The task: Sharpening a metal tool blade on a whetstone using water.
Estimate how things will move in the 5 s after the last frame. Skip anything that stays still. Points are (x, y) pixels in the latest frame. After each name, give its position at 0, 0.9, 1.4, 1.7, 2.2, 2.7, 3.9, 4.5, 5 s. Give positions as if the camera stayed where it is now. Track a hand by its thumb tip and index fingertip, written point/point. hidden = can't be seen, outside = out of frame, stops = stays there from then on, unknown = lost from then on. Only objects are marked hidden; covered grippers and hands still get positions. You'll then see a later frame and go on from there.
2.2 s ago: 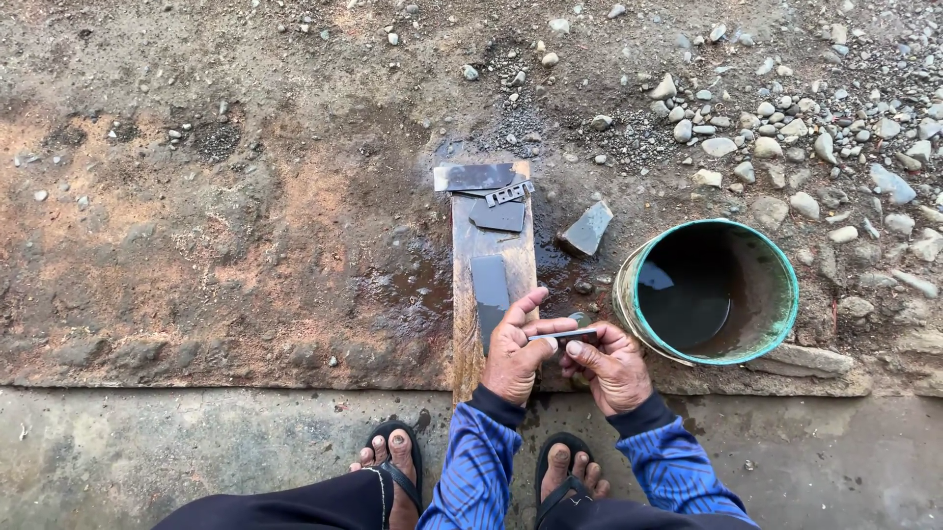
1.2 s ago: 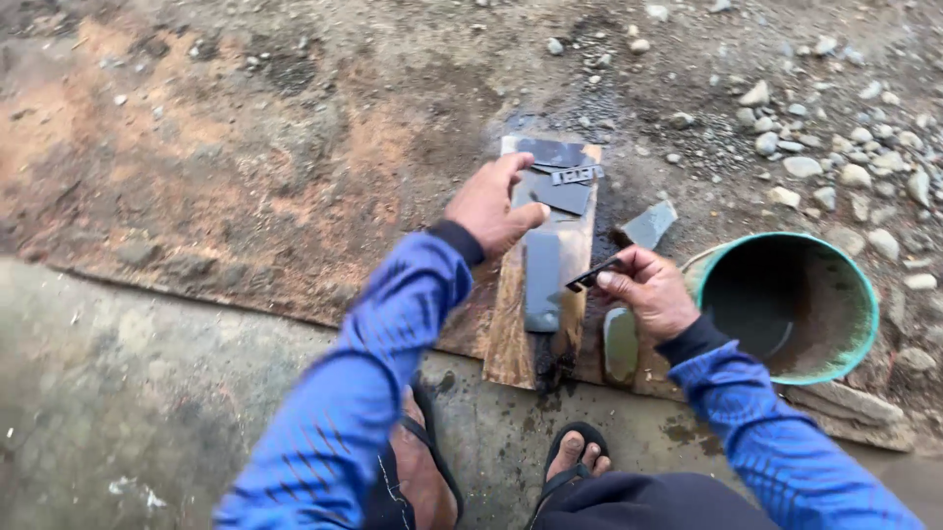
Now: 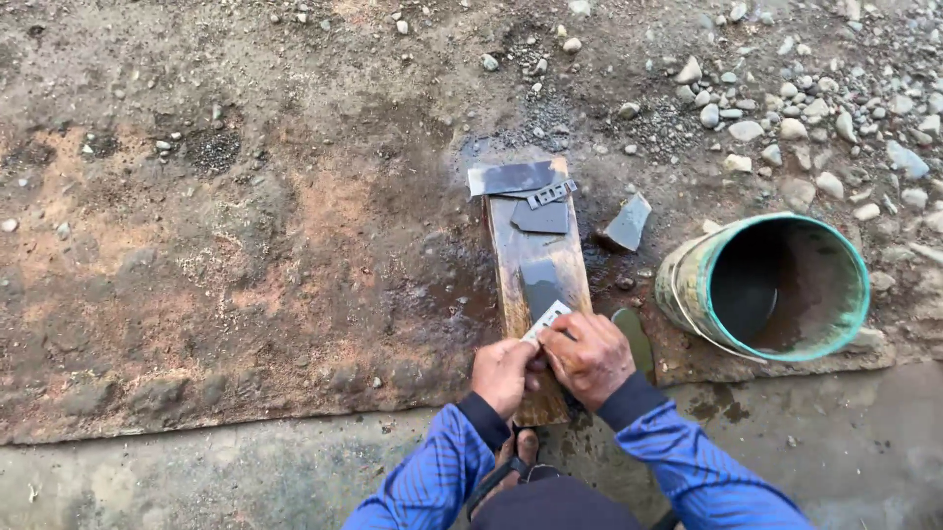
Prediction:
slotted metal planer blade: (547, 322) (549, 353) (554, 360) (553, 360) (558, 324) (559, 308) (563, 305) (566, 364) (561, 311)
left hand: (530, 343)/(540, 357) (529, 362)/(531, 374) (530, 364)/(533, 379) (531, 360)/(536, 375) (537, 324)/(540, 340) (542, 310)/(542, 325) (547, 307)/(546, 319) (538, 352)/(544, 356) (544, 309)/(546, 328)
right hand: (547, 349)/(543, 336) (578, 341)/(578, 364) (576, 354)/(581, 374) (573, 354)/(577, 377) (574, 322)/(575, 337) (575, 303)/(575, 320) (580, 305)/(581, 316) (587, 344)/(585, 355) (580, 310)/(578, 322)

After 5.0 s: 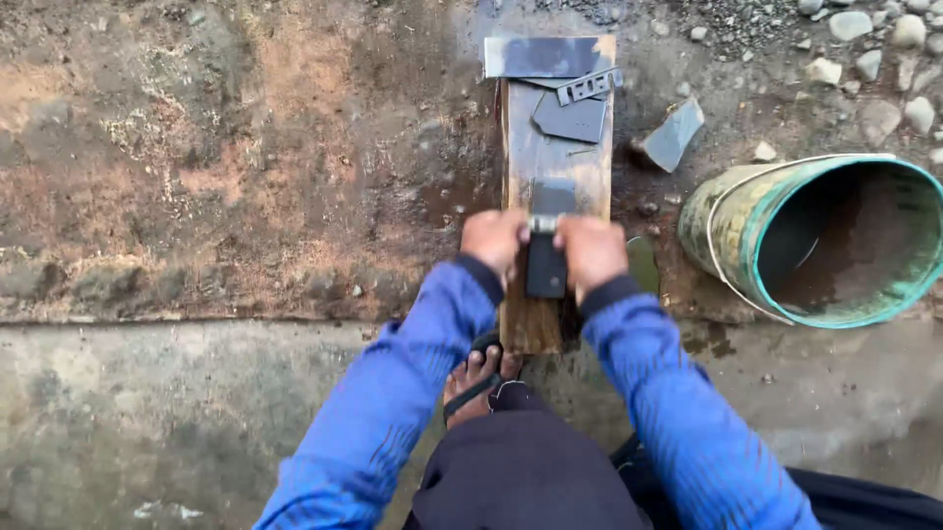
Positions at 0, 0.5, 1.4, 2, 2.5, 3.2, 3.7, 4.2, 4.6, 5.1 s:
slotted metal planer blade: (542, 224) (546, 220) (534, 284) (546, 236) (540, 271) (532, 316) (541, 256) (542, 262) (542, 274) (541, 247)
left hand: (522, 217)/(521, 239) (523, 216)/(527, 236) (509, 282)/(515, 296) (520, 237)/(527, 255) (515, 257)/(523, 277) (508, 294)/(513, 310) (519, 250)/(519, 272) (519, 259)/(524, 278) (520, 257)/(522, 273) (516, 239)/(524, 255)
right hand: (564, 227)/(559, 241) (563, 223)/(566, 242) (553, 282)/(552, 299) (565, 241)/(562, 256) (564, 272)/(558, 280) (555, 305)/(553, 326) (562, 254)/(556, 269) (567, 262)/(562, 279) (562, 269)/(560, 292) (564, 247)/(559, 260)

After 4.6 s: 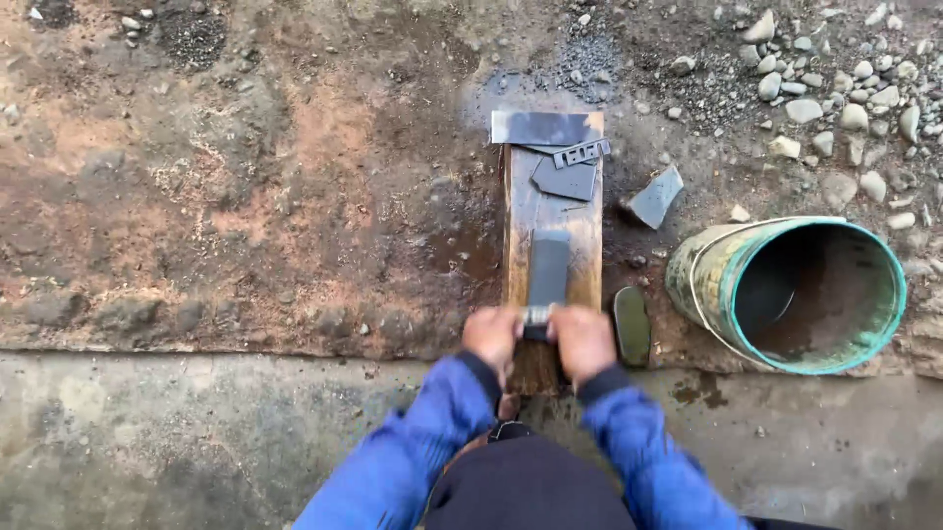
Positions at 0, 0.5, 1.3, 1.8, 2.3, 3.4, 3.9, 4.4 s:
slotted metal planer blade: (536, 315) (536, 290) (534, 269) (531, 295) (530, 311) (528, 326) (536, 265) (536, 296)
left hand: (517, 299)/(518, 314) (513, 282)/(520, 297) (516, 276)/(516, 296) (513, 289)/(511, 305) (512, 293)/(512, 312) (510, 308)/(512, 322) (522, 271)/(523, 284) (517, 292)/(517, 309)
right hand: (555, 311)/(554, 333) (557, 291)/(552, 302) (552, 271)/(551, 287) (552, 302)/(550, 315) (546, 312)/(544, 328) (546, 318)/(545, 336) (556, 279)/(550, 291) (561, 299)/(555, 314)

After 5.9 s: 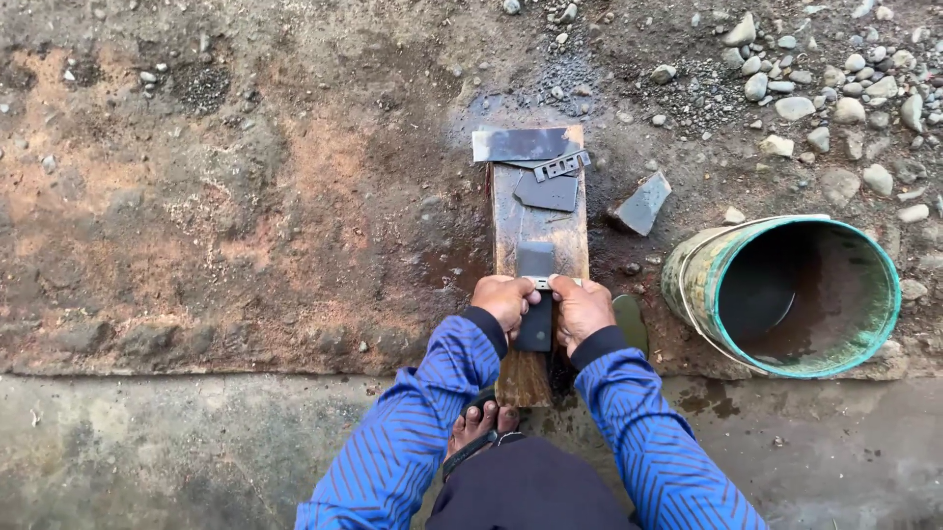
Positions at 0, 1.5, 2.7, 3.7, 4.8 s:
slotted metal planer blade: (539, 283) (554, 301) (556, 273) (554, 296) (550, 295)
left hand: (532, 288)/(531, 302) (546, 302)/(543, 303) (550, 271)/(543, 275) (544, 291)/(535, 299) (539, 301)/(530, 309)
right hand: (555, 276)/(562, 296) (569, 296)/(564, 312) (569, 270)/(574, 291) (567, 293)/(569, 313) (565, 292)/(560, 313)

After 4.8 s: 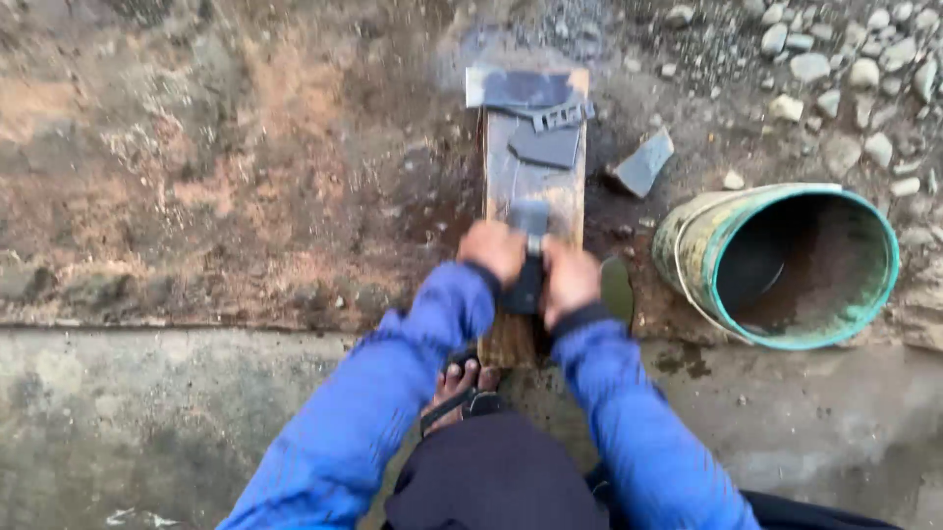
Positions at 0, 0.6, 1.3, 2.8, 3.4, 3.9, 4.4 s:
slotted metal planer blade: (533, 244) (530, 297) (528, 282) (525, 295) (529, 245) (523, 297) (526, 237)
left hand: (522, 250)/(511, 259) (521, 292)/(517, 296) (518, 279)/(519, 278) (512, 291)/(515, 295) (513, 237)/(513, 256) (514, 289)/(514, 293) (509, 268)/(508, 280)
right hand: (550, 241)/(543, 262) (551, 277)/(545, 290) (549, 269)/(548, 282) (544, 278)/(547, 294) (543, 245)/(546, 262) (540, 280)/(539, 292) (539, 279)/(543, 298)

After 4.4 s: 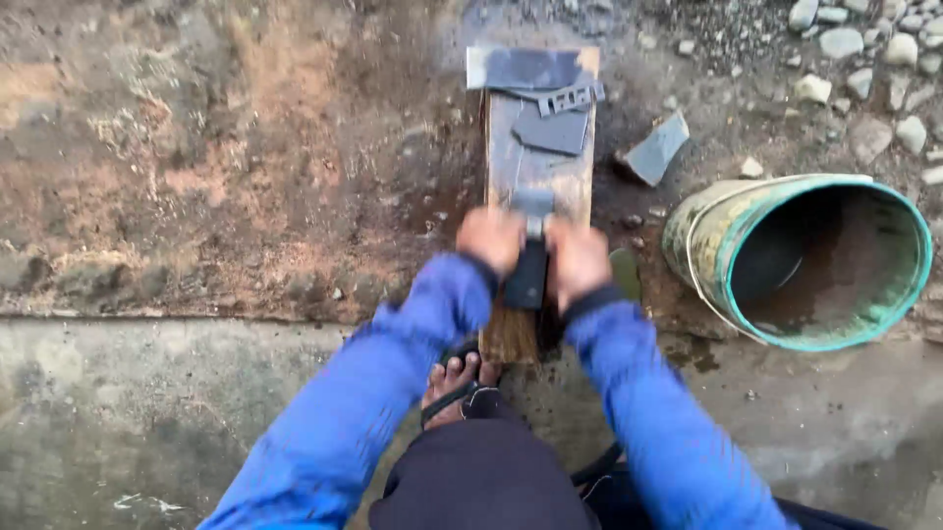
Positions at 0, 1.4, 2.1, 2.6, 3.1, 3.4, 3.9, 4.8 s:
slotted metal planer blade: (533, 227) (534, 256) (531, 271) (541, 195) (540, 250) (546, 223) (543, 287) (533, 252)
left hand: (514, 259)/(513, 271) (524, 247)/(527, 259) (519, 261)/(520, 261) (529, 188)/(517, 197) (522, 252)/(519, 249) (532, 204)/(518, 213) (536, 264)/(525, 272) (523, 252)/(516, 268)
right hand: (546, 273)/(549, 293) (552, 248)/(552, 260) (554, 254)/(550, 269) (559, 195)/(563, 217) (560, 248)/(556, 268) (562, 214)/(564, 239) (564, 275)/(564, 295) (556, 242)/(551, 263)

